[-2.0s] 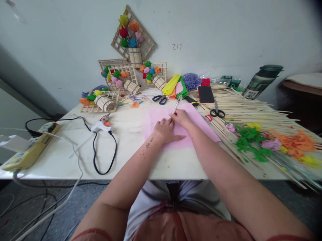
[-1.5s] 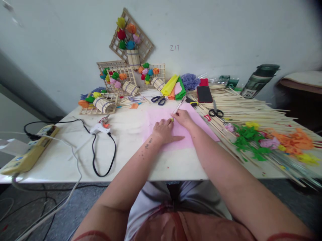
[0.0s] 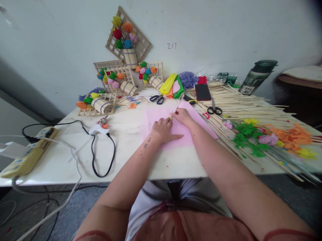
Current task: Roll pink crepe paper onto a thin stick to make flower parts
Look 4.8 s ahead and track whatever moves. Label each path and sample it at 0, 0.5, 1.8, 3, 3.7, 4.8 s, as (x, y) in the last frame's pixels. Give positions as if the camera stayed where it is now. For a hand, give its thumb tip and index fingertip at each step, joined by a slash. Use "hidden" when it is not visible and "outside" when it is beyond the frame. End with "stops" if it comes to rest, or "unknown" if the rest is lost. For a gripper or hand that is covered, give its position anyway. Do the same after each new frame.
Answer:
left hand: (184, 136)/(173, 120) (183, 136)/(173, 121) (183, 135)/(173, 121) (178, 131)/(172, 122) (178, 131)/(172, 122) (170, 127)/(166, 113)

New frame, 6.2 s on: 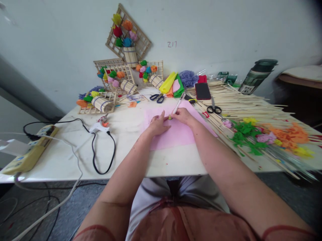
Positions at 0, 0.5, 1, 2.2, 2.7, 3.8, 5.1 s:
white pen: (178, 105) (176, 105) (175, 106) (180, 115) (176, 117) (175, 116) (178, 113)
left hand: (170, 127)/(164, 111) (170, 127)/(163, 111) (170, 127)/(164, 111) (169, 124)/(166, 109) (155, 114)/(154, 109) (159, 116)/(158, 113) (167, 118)/(167, 120)
right hand: (170, 116)/(170, 115) (168, 117)/(169, 116) (168, 118)/(168, 116) (173, 116)/(170, 110) (170, 117)/(166, 113) (170, 115)/(167, 114) (167, 114)/(167, 109)

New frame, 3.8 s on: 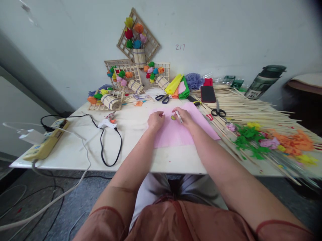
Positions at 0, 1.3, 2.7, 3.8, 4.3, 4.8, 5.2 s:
white pen: (179, 117) (183, 114) (173, 124) (169, 113) (165, 118) stops
small yellow-green round piece: (174, 118) (171, 117) (160, 120) (154, 121) stops
pink crepe paper sheet: (182, 127) (182, 127) (180, 127) (178, 122) stops
left hand: (164, 116)/(163, 113) (172, 118)/(171, 120) (158, 118)/(158, 120) unknown
right hand: (175, 116)/(172, 115) (172, 114)/(173, 109) (164, 122)/(163, 118) (160, 112)/(160, 110) (157, 116)/(155, 114) (156, 118)/(155, 115) (156, 119)/(155, 115)

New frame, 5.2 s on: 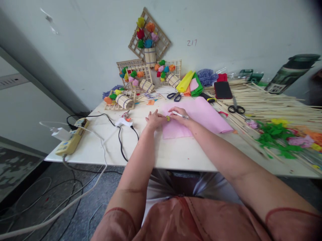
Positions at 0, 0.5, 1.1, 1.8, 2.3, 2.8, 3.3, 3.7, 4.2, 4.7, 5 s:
white pen: (180, 114) (179, 115) (178, 116) (178, 119) (176, 121) (179, 116) (177, 120) (187, 106) (186, 97) (175, 105) (175, 106)
right hand: (170, 116)/(168, 112) (170, 116)/(168, 113) (169, 118)/(167, 114) (168, 119)/(165, 115) (168, 120)/(165, 116) (171, 117)/(168, 112) (169, 119)/(165, 116) (172, 107)/(171, 107) (172, 103)/(172, 102) (165, 111)/(167, 115) (166, 111)/(168, 115)

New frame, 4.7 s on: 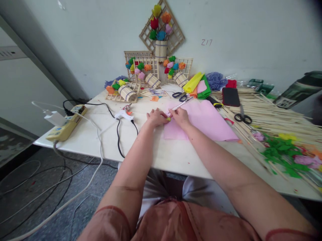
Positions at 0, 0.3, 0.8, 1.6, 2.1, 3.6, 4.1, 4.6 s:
white pen: (181, 104) (181, 106) (180, 106) (179, 106) (179, 106) (174, 106) stops
right hand: (169, 110)/(170, 114) (170, 110)/(172, 114) (169, 111)/(172, 114) (169, 111)/(172, 114) (168, 112)/(170, 115) (165, 115)/(167, 117) stops

